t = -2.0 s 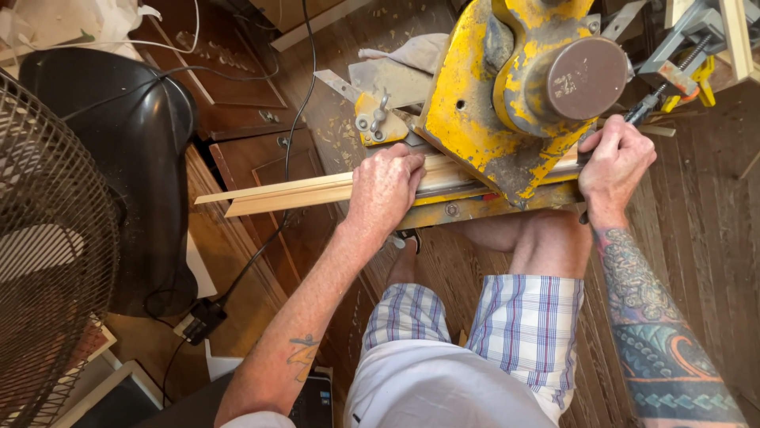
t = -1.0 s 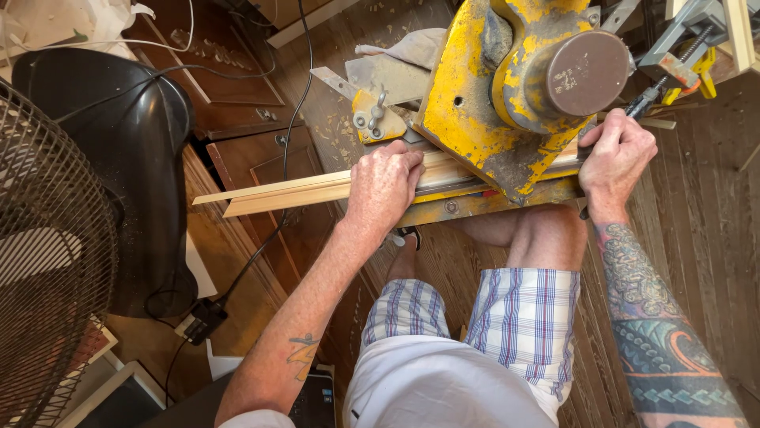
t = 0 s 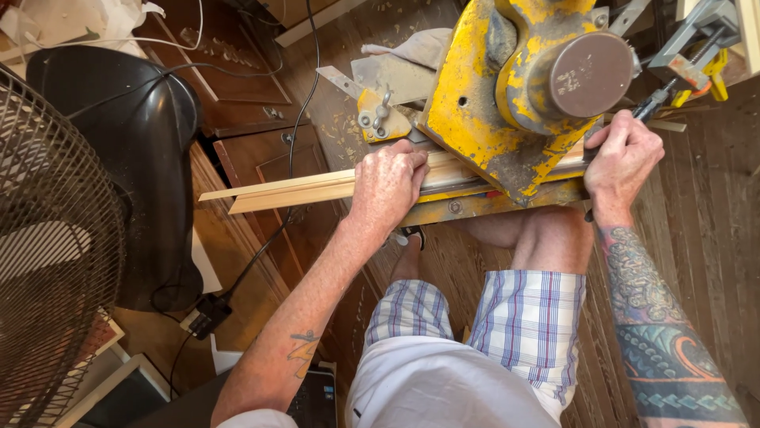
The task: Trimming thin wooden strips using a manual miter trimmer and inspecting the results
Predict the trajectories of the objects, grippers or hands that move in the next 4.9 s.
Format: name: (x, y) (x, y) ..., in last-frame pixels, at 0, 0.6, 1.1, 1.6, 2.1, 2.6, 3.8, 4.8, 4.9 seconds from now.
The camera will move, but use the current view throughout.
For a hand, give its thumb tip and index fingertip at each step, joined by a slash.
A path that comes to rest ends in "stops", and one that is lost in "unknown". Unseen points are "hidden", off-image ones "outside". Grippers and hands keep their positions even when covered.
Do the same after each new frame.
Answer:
thin mitered wooden strip: (349, 176) (349, 176) (349, 177) (350, 176) (349, 177) (347, 178) (419, 230) hidden hidden
thin mitered wooden strip: (749, 33) (749, 33) (749, 33) (749, 33) (749, 33) (749, 33) (749, 33) outside outside
left hand: (424, 166)/(421, 167) (426, 168)/(421, 165) (424, 169)/(421, 165) (425, 169)/(416, 171) (423, 171)/(418, 170) (426, 172)/(416, 159) (438, 261)/(441, 228) unknown
right hand: (621, 121)/(588, 144) (621, 124)/(588, 147) (623, 127)/(587, 145) (623, 131)/(589, 144) (623, 126)/(588, 148) (627, 124)/(586, 148) (616, 123)/(604, 150) outside outside

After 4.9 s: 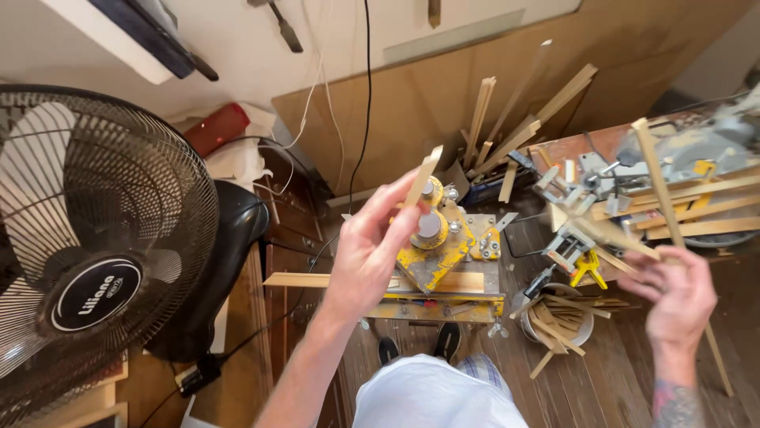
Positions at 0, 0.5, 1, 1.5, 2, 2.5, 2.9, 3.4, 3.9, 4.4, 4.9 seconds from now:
thin mitered wooden strip: (416, 193) (418, 199) (452, 199) (432, 201) (420, 201) (408, 201) (408, 189) (373, 225) (345, 298) (289, 309) (280, 326)
thin mitered wooden strip: (617, 238) (518, 201) (501, 171) (446, 199) (425, 210) (398, 206) (397, 192) (400, 191) (590, 204) (567, 229) (567, 229)
left hand: (415, 210)/(425, 173) (437, 150)/(450, 91) (455, 209)/(458, 157) (421, 226)/(424, 179) (407, 218)/(420, 168) (385, 205)/(411, 173) (397, 212)/(419, 188) (335, 190)/(341, 193) (360, 298)/(366, 285) (330, 298)/(336, 291) (308, 323)/(315, 319)
right hand: (669, 260)/(660, 251) (505, 221)/(539, 225) (439, 232)/(463, 203) (422, 238)/(445, 206) (412, 235)/(431, 205) (389, 236)/(412, 210) (387, 227)/(414, 203) (493, 279)/(507, 270) (596, 241)/(602, 232) (488, 295)/(489, 291) (368, 313)/(366, 299)

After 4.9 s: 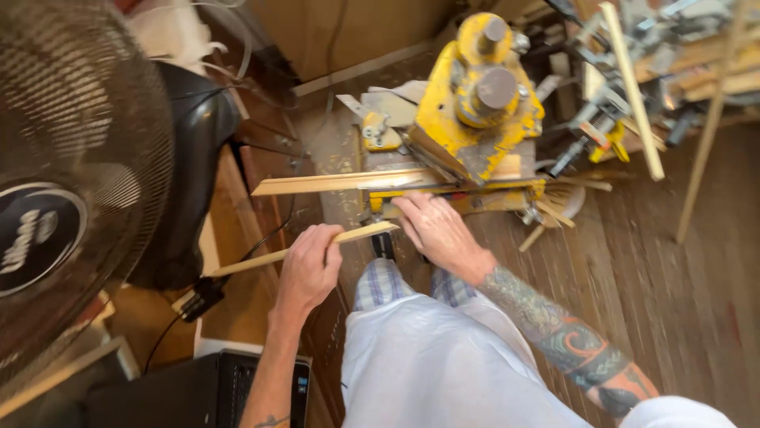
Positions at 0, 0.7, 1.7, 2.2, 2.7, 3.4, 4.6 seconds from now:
thin mitered wooden strip: (303, 250) (291, 265) (289, 234) (290, 196) (299, 177) (313, 163) (343, 163)
small wooden offcut: hidden hidden (375, 206) (387, 206) (385, 189) (410, 183) hidden
left hand: (336, 242)/(343, 236) (326, 256)/(332, 254) (350, 237)/(356, 222) (361, 211)/(385, 194) (367, 195)/(389, 181) (383, 183)/(397, 175) (394, 156)/(396, 154)
right hand: (402, 219)/(396, 204) (384, 195)/(395, 192) (384, 206)/(382, 205) (398, 211)/(390, 200) (393, 195)/(390, 183) (396, 187)/(407, 174) (545, 126)/(545, 147)

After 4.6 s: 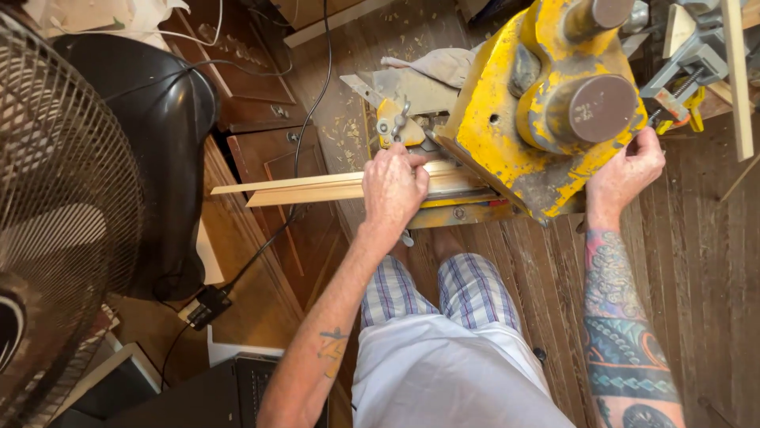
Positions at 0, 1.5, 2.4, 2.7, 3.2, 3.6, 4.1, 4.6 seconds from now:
left hand: (420, 167)/(423, 162) (443, 176)/(432, 163) stops
right hand: (623, 123)/(621, 153) (611, 130)/(607, 149) (604, 136)/(612, 153) (603, 134)/(609, 149) stops

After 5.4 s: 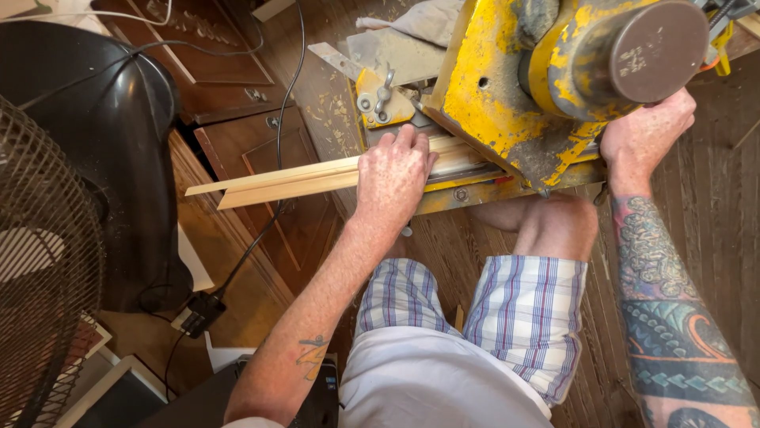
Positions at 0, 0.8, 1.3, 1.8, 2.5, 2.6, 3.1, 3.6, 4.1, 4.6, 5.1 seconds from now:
right hand: (636, 87)/(640, 108) (642, 99)/(642, 108) (637, 61)/(629, 87) (636, 60)/(628, 86) (636, 62)/(630, 88) (635, 63)/(629, 84) (633, 61)/(631, 85) (635, 70)/(633, 82) (647, 61)/(633, 91) (648, 60)/(633, 93) (648, 63)/(634, 78)

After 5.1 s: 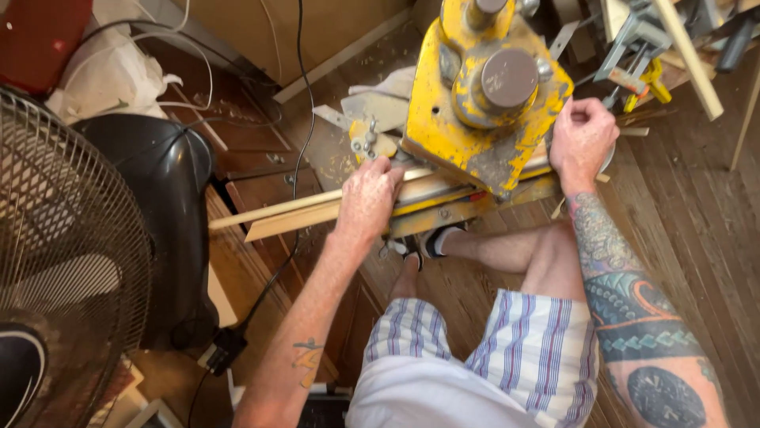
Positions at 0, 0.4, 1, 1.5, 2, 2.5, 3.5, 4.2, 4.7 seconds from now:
thin mitered wooden strip: (342, 195) (352, 206) (423, 334) (586, 359) (635, 288) hidden hidden hidden hidden
thin mitered wooden strip: (686, 50) (686, 50) (686, 50) (686, 50) outside outside hidden hidden hidden
left hand: (400, 184)/(397, 188) (394, 197)/(400, 195) (487, 349)/(500, 322) (638, 321)/(657, 294) (651, 287)/(639, 264) unknown
right hand: (567, 96)/(563, 108) (566, 95)/(563, 107) (656, 94)/(651, 87) (759, 313)/(759, 287) (688, 45)/(696, 24) outside (640, 165)/(680, 98) (696, 159)/outside (669, 168)/(737, 82)

